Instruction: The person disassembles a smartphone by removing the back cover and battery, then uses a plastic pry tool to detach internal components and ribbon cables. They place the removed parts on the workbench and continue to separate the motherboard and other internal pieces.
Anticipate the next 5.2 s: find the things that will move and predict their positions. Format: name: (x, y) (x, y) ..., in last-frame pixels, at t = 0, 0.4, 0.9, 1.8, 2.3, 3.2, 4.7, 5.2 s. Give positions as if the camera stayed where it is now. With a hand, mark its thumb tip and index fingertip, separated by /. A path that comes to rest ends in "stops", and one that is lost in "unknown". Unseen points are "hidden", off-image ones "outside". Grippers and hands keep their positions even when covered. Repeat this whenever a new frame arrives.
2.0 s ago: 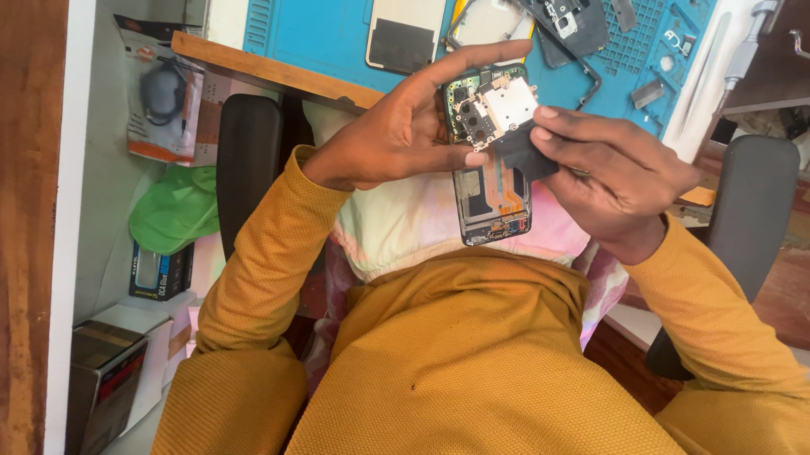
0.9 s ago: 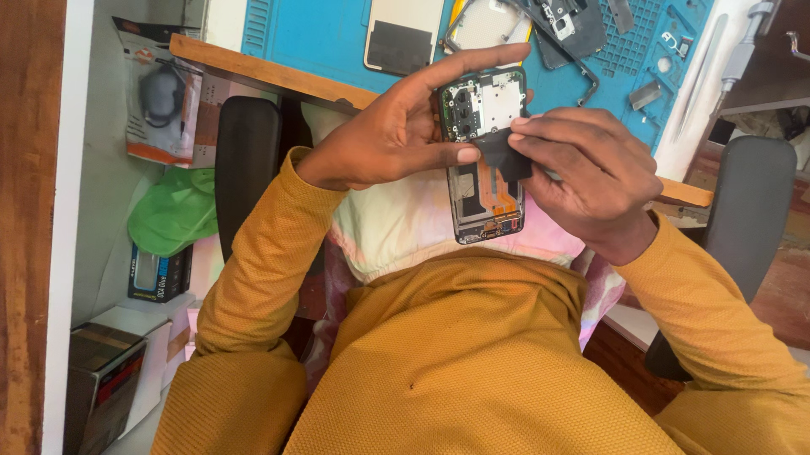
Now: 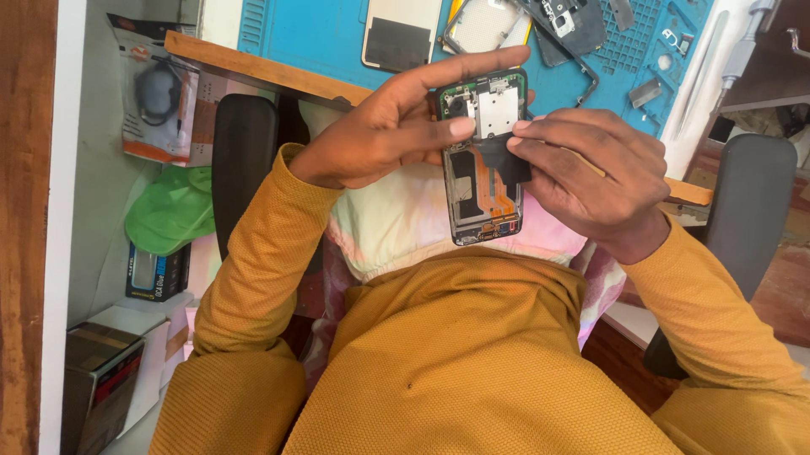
opened smartphone chassis: (483, 157) (484, 160) (484, 162) (482, 161) (484, 159) (481, 168) (457, 170) (449, 166)
left hand: (464, 135)/(504, 64) (469, 135)/(509, 66) (471, 126)/(511, 68) (467, 126)/(511, 67) (447, 129)/(507, 62) (459, 126)/(500, 53) (484, 117)/(504, 81) (486, 118)/(503, 76)
right hand: (526, 147)/(519, 137) (514, 150)/(515, 139) (510, 154)/(515, 139) (518, 151)/(514, 135) (508, 142)/(510, 130) (520, 144)/(509, 130) unknown

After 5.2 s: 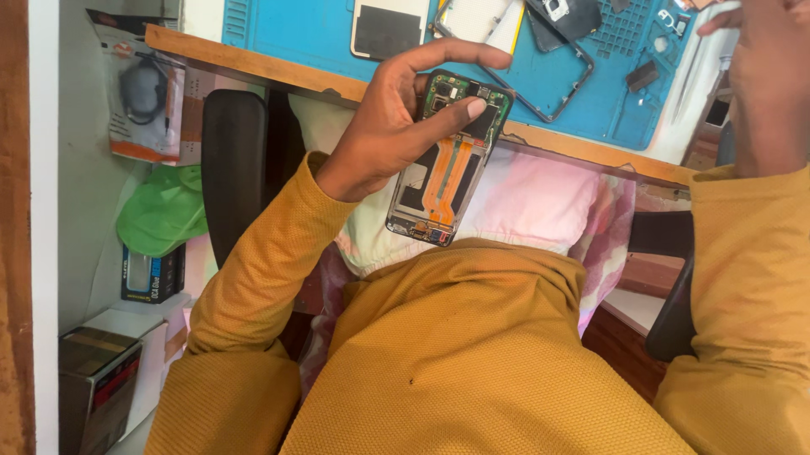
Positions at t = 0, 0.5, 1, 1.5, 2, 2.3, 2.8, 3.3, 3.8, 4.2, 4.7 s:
opened smartphone chassis: (445, 158) (439, 156) (382, 98) (383, 98) (413, 118) (404, 120) (376, 98) (379, 99) (391, 103) (405, 114) (416, 129)
black plastic phone rim frame: (513, 44) (513, 44) (513, 44) (513, 44) (513, 44) (513, 44) (521, 42) (530, 22) (517, 30) (516, 33) (510, 40)
left hand: (482, 107)/(498, 63) (476, 105)/(481, 66) (400, 29)/outside (375, 12)/outside (426, 54)/outside (412, 41)/outside (362, 11)/outside (383, 19)/outside (409, 40)/outside (414, 55)/(381, 6) (436, 87)/outside
right hand: outside outside (703, 2)/outside (680, 17)/outside (627, 31)/outside (549, 89)/(585, 27) (534, 110)/(565, 45) (535, 104)/(565, 11) (524, 102)/outside (519, 101)/outside (491, 131)/(480, 100)

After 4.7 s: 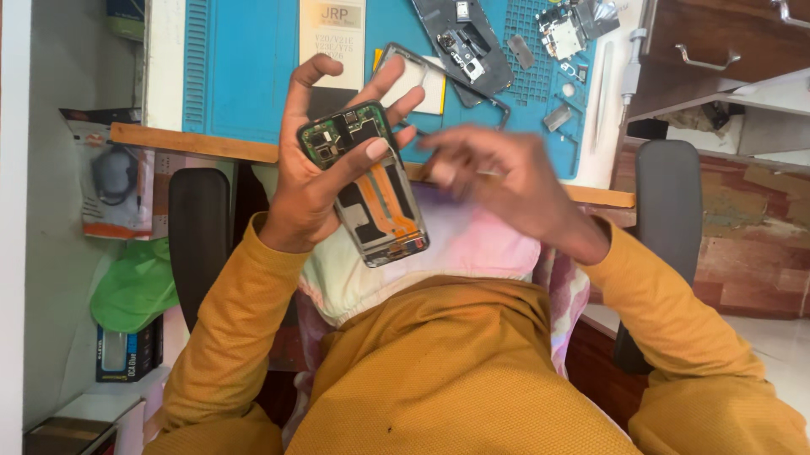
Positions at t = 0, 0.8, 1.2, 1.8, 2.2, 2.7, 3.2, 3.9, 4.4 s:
opened smartphone chassis: (368, 185) (352, 157) (353, 154) (353, 155) (380, 173) (405, 196) (415, 196) (424, 197) (422, 197)
silver motherboard cover with black flap: (567, 32) (567, 32) (567, 32) (565, 28) (562, 35) (581, 17) (456, 142) (430, 161) (426, 160)
left hand: (380, 147)/(341, 67) (351, 109)/(361, 89) (350, 102)/(361, 86) (350, 102)/(360, 83) (390, 133)/(395, 90) (424, 161)/(433, 108) (367, 108)/(444, 108) (369, 110)/(455, 115) (369, 108)/(451, 113)
right hand: (439, 177)/(427, 151) (535, 81)/(538, 73) (622, 37)/(644, 30) (567, 40)/outside (572, 31)/(589, 17) (597, 15)/(626, 3) (489, 155)/(470, 150) (455, 186)/(440, 183) (453, 182)/(439, 181)

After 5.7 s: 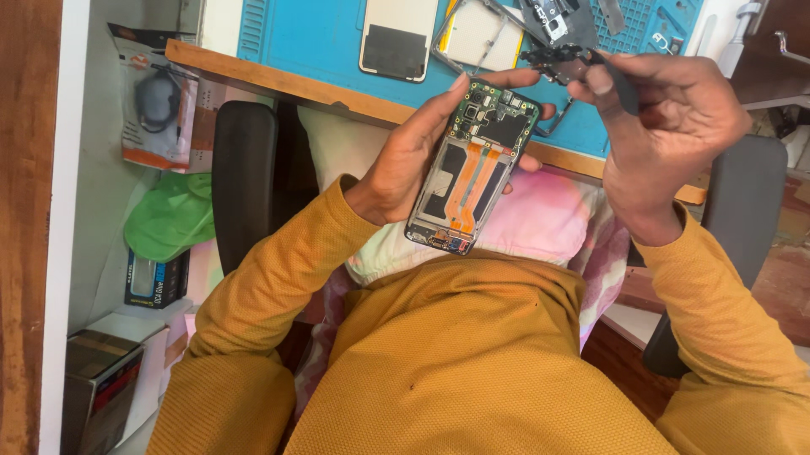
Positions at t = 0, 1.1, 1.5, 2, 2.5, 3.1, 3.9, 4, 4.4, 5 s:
silver motherboard cover with black flap: (572, 66) (565, 72) (563, 75) (559, 80) (494, 130) (489, 124) (489, 124) (488, 123) (487, 123) (515, 99)
left hand: (456, 75)/(529, 81) (452, 80)/(527, 92) (466, 97)/(529, 93) (459, 91)/(526, 91) (437, 74)/(524, 89) (436, 69)/(525, 83) (447, 76)/(523, 85) (450, 81)/(522, 85) (454, 85)/(522, 86) (451, 80)/(515, 59)
right hand: (601, 69)/(624, 60) (591, 72)/(617, 66) (588, 75)/(615, 68) (581, 84)/(598, 76) (510, 171)/(503, 166) (507, 164)/(496, 160) (504, 164)/(494, 159) (503, 164)/(493, 159) (501, 156)/(492, 153) (559, 103)/(567, 95)

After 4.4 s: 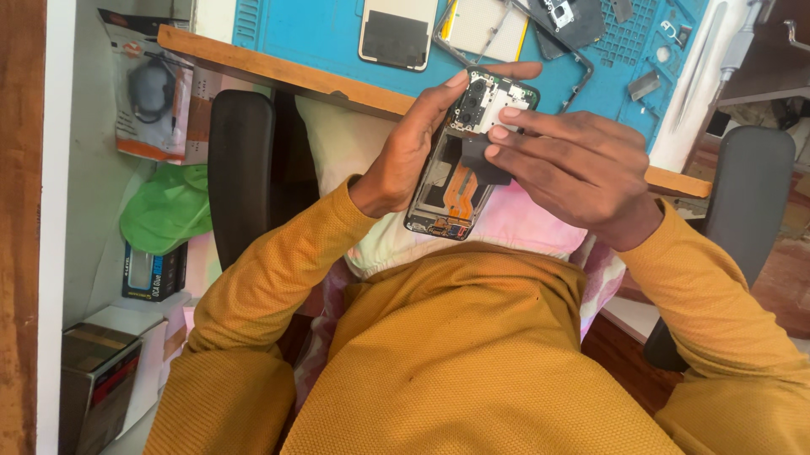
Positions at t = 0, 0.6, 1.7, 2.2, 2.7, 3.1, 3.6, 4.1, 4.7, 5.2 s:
silver motherboard cover with black flap: (490, 114) (519, 89) (510, 101) (494, 112) (491, 108) (489, 108) (513, 92) (524, 81) (528, 87) (521, 91)
left hand: (456, 74)/(525, 76) (453, 69)/(518, 48) (450, 64)/(521, 71) (457, 71)/(520, 73) (463, 79)/(519, 56) (448, 54)/(523, 51) (444, 63)/(521, 57) (449, 63)/(524, 64) (467, 91)/(520, 61) (467, 88)/(517, 51)
right hand: (503, 148)/(495, 145) (564, 94)/(571, 85) (544, 105)/(547, 97) (523, 137)/(506, 131) (496, 141)/(495, 139) (515, 138)/(500, 133) (556, 100)/(556, 96) (559, 94)/(578, 77) (565, 93)/(575, 81) (561, 97)/(565, 87)

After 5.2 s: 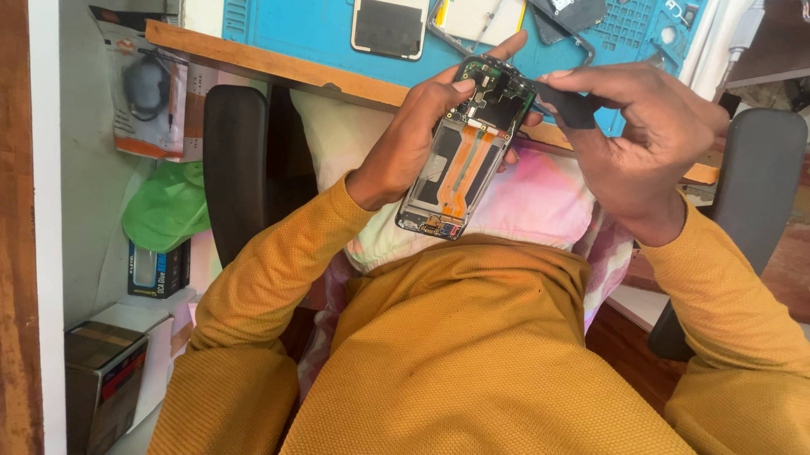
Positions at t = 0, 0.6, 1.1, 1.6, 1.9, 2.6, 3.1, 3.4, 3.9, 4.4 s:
silver motherboard cover with black flap: (521, 82) (521, 78) (522, 74) (515, 82) (505, 96) (492, 103) (486, 104) (485, 106) (486, 103) (481, 95)
left hand: (465, 80)/(517, 39) (449, 57)/(520, 51) (446, 55)/(521, 52) (447, 55)/(521, 58) (450, 56)/(522, 61) (456, 61)/(519, 57) (463, 77)/(516, 54) (454, 71)/(520, 54) (461, 68)/(517, 45) (457, 66)/(510, 50)
right hand: (563, 88)/(567, 77) (561, 88)/(570, 76) (562, 83)/(570, 68) (558, 91)/(555, 83) (551, 109)/(535, 99) (509, 128)/(500, 124) (496, 133)/(494, 129) (490, 165)/(520, 111) (490, 169)/(543, 52) (490, 141)/(505, 123)

